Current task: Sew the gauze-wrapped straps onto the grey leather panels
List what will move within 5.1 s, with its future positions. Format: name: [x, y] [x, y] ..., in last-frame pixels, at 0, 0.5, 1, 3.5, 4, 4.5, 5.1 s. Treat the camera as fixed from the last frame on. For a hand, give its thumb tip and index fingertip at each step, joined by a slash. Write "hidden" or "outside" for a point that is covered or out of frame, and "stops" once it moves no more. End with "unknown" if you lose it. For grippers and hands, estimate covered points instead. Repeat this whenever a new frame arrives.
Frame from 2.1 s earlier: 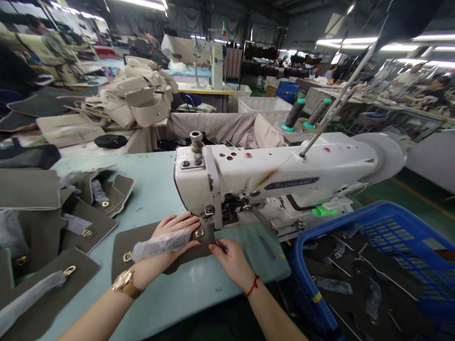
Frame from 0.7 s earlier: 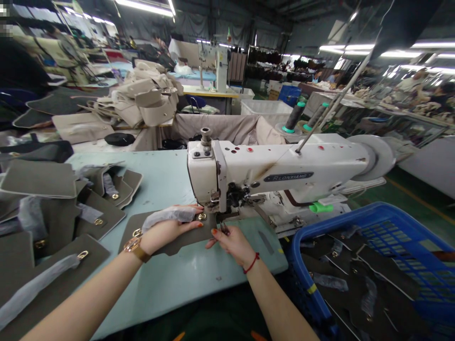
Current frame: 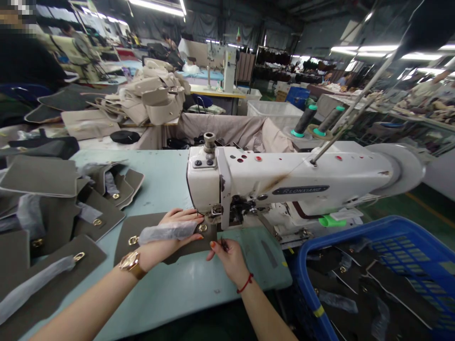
grey leather panel with gauze-wrapped strap: [168, 237] [165, 229] [165, 224] [178, 245] [177, 247] [170, 247] [207, 274]
small metal thread snips: [223, 244] hidden hidden [226, 240] [211, 233] [209, 236] [226, 233]
right hand: [214, 241]/[209, 259] [214, 230]/[210, 252] [212, 224]/[208, 237] [217, 235]/[212, 246] [203, 227]/[196, 233] [201, 227]/[198, 240] [212, 232]/[216, 241]

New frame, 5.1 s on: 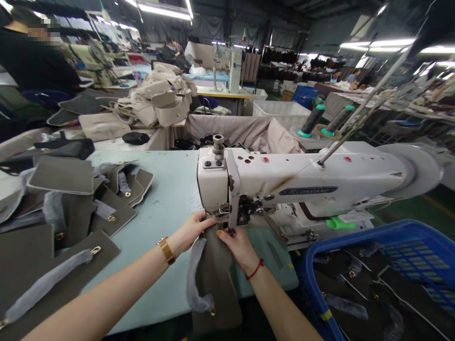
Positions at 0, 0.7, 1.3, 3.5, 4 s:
grey leather panel with gauze-wrapped strap: [214, 271] [217, 274] [216, 281] [209, 235] [204, 227]
small metal thread snips: [232, 232] [235, 257] [235, 258] [234, 228] hidden
left hand: [220, 219]/[222, 218] [213, 244]/[217, 235] [217, 245]/[224, 247] [213, 220]/[215, 220] [215, 216]/[221, 215]
right hand: [218, 231]/[222, 239] [221, 254]/[219, 260] [220, 255]/[217, 258] [223, 223]/[222, 234] [222, 222]/[218, 234]

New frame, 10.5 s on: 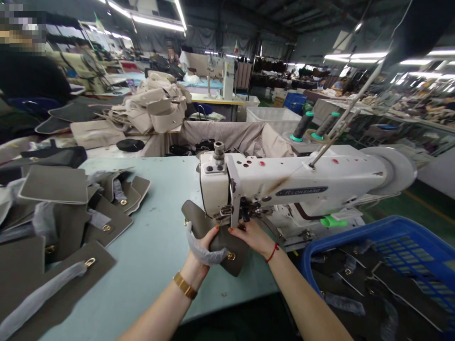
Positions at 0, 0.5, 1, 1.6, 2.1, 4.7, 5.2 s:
grey leather panel with gauze-wrapped strap: hidden [211, 230] [207, 218] [206, 225] [205, 225] [197, 217] [192, 226]

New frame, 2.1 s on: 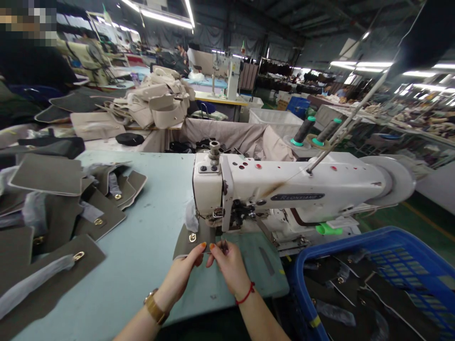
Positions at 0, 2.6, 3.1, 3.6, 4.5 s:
grey leather panel with gauze-wrapped strap: [198, 225] [190, 216] [185, 225] [183, 219] [169, 246]
small metal thread snips: [223, 245] [221, 246] [228, 243] [214, 234] [224, 242]
left hand: [203, 242]/[199, 260] [206, 225]/[208, 238] unknown
right hand: [211, 243]/[211, 258] [209, 247]/[207, 254] [218, 239]/[213, 250] [206, 227]/[203, 241] [214, 234]/[210, 245]

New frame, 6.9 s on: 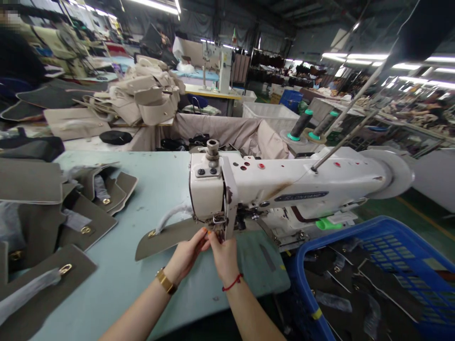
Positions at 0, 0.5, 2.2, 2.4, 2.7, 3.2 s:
grey leather panel with gauze-wrapped strap: [178, 235] [171, 237] [176, 276] [180, 275] [191, 287] [208, 286]
small metal thread snips: hidden [222, 253] [212, 240] [214, 240] [218, 239] [224, 238]
left hand: [206, 228]/[211, 236] [206, 228]/[203, 245] [203, 222]/[206, 212] unknown
right hand: [212, 231]/[205, 245] [211, 247]/[207, 261] [204, 232]/[202, 249] [206, 235]/[206, 250] [208, 237]/[210, 249] [212, 237]/[210, 243]

